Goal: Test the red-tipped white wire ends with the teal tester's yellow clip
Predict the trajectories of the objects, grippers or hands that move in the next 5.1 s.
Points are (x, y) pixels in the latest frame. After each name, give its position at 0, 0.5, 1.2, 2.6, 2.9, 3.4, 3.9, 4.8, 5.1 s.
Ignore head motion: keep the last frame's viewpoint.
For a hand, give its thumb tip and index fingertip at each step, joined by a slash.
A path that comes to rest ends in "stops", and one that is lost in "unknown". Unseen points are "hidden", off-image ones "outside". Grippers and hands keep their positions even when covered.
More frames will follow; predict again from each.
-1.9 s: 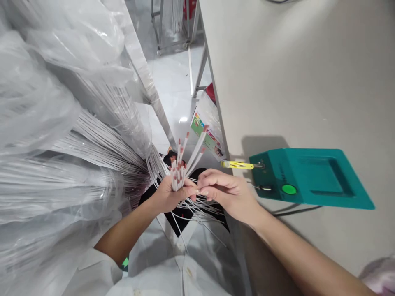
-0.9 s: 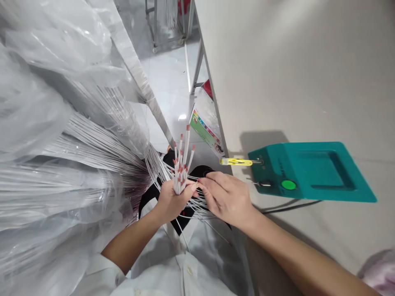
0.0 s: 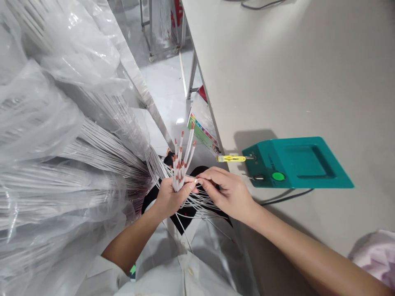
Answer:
bundle of red-tipped white wires: (179, 174) (190, 178) (188, 162) (199, 157) (187, 159) (198, 174) (190, 166) (159, 165) (185, 168)
left hand: (196, 183)/(199, 191) (192, 185)/(197, 184) (204, 169)/(202, 161) (214, 166)/(211, 155) (206, 168)/(204, 165) (202, 188)/(202, 192) (205, 179)/(205, 187) (176, 161)/(181, 163) (199, 173)/(199, 172)
right hand: (203, 180)/(196, 182) (199, 180)/(201, 188) (233, 167)/(228, 160) (230, 165)/(227, 146) (224, 170)/(219, 158) (209, 185)/(209, 189) (203, 171)/(198, 171) (209, 165)/(207, 173) (195, 178)/(191, 185)

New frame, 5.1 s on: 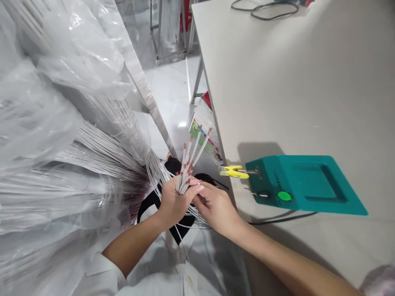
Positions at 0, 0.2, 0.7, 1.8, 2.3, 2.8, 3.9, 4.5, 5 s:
bundle of red-tipped white wires: (184, 178) (176, 174) (183, 177) (176, 175) (177, 175) (182, 180) (181, 179) (180, 181) (186, 183)
left hand: (198, 185)/(198, 184) (194, 180)/(196, 180) (199, 186)/(201, 189) (196, 186)/(196, 193) (198, 184)/(201, 189) (199, 186)/(200, 193) (198, 184)/(200, 191) (201, 189)/(203, 194) (194, 190)/(199, 190)
right hand: (195, 190)/(190, 196) (204, 184)/(198, 186) (204, 182)/(200, 185) (199, 185)/(196, 185) (203, 181)/(197, 182) (208, 190)/(203, 187) (205, 184)/(202, 190) (207, 187)/(199, 187) (202, 188)/(206, 200)

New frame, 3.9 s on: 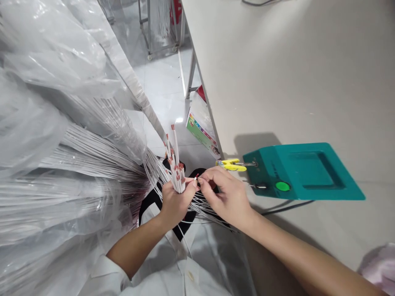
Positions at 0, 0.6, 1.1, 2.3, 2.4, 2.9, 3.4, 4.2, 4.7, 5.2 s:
bundle of red-tipped white wires: (178, 177) (177, 179) (183, 181) (197, 159) (200, 159) (205, 161) (202, 162) (195, 173) (198, 178) (203, 180)
left hand: (195, 181)/(199, 187) (198, 186)/(201, 190) (192, 187)/(197, 186) (219, 171)/(214, 156) (220, 171)/(216, 156) (223, 172)/(221, 160) (220, 173)/(217, 161) (209, 186)/(212, 187) (205, 193)/(208, 196) (213, 195)/(211, 198)
right hand: (203, 181)/(200, 186) (205, 183)/(196, 184) (199, 185)/(205, 196) (243, 165)/(242, 168) (245, 163)/(247, 172) (244, 162)/(248, 173) (233, 170)/(230, 150) (218, 182)/(209, 176) (230, 180)/(219, 176) (209, 190)/(204, 191)

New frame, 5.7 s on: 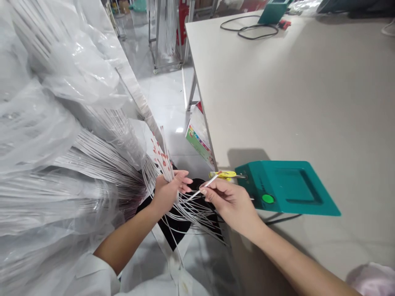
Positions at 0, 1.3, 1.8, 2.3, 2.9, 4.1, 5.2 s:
bundle of red-tipped white wires: (165, 169) (180, 180) (182, 184) (177, 181) (181, 186) (182, 175) (197, 173)
left hand: (188, 173)/(191, 177) (195, 187)/(198, 198) (199, 196)/(197, 207) (196, 189)/(198, 198) (196, 189)/(197, 197) (200, 183)/(199, 171) (213, 182)/(211, 170)
right hand: (201, 188)/(201, 195) (204, 186)/(200, 188) (202, 195)/(200, 199) (200, 187)/(196, 188) (206, 194)/(200, 195) (235, 181)/(229, 171) (231, 178)/(224, 165)

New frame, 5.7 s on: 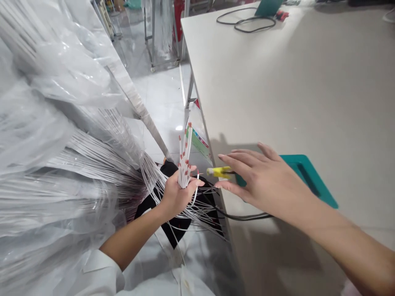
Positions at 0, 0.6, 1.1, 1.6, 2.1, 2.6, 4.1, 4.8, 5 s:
bundle of red-tipped white wires: (184, 173) (188, 182) (187, 189) (191, 180) (163, 169) (175, 175) (171, 179) (174, 181) (172, 183)
left hand: (201, 180)/(196, 170) (197, 195)/(199, 200) (194, 204)/(194, 207) (205, 199)/(203, 201) (182, 171)/(187, 172) (194, 184)/(195, 183) (191, 189)/(191, 195) stops
right hand: (219, 179)/(218, 160) (205, 189)/(199, 187) (231, 184)/(222, 176) (197, 189)/(194, 193) (198, 183)/(201, 190) (200, 183)/(195, 181) (193, 190)/(189, 190) (197, 188)/(192, 188) (197, 192)/(194, 192)

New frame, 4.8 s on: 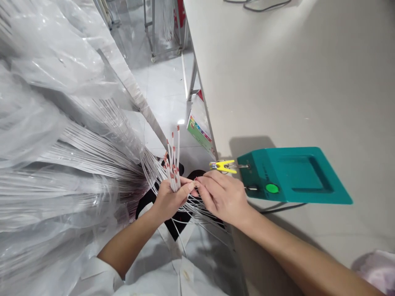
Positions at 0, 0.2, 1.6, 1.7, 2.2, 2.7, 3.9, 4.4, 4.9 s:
bundle of red-tipped white wires: (175, 176) (173, 178) (174, 177) (172, 176) (177, 175) (180, 177) (179, 167) (185, 171) (181, 171)
left hand: (194, 184)/(194, 193) (193, 183)/(194, 192) (192, 181)/(194, 190) (192, 181)/(194, 189) (194, 185)/(194, 195) (210, 186)/(196, 182) (201, 175)/(201, 176) (200, 180)/(202, 186) (199, 177)/(201, 184)
right hand: (199, 183)/(194, 183) (199, 187)/(195, 187) (203, 179)/(202, 180) (204, 179)/(203, 180) (200, 184)/(194, 187) unknown

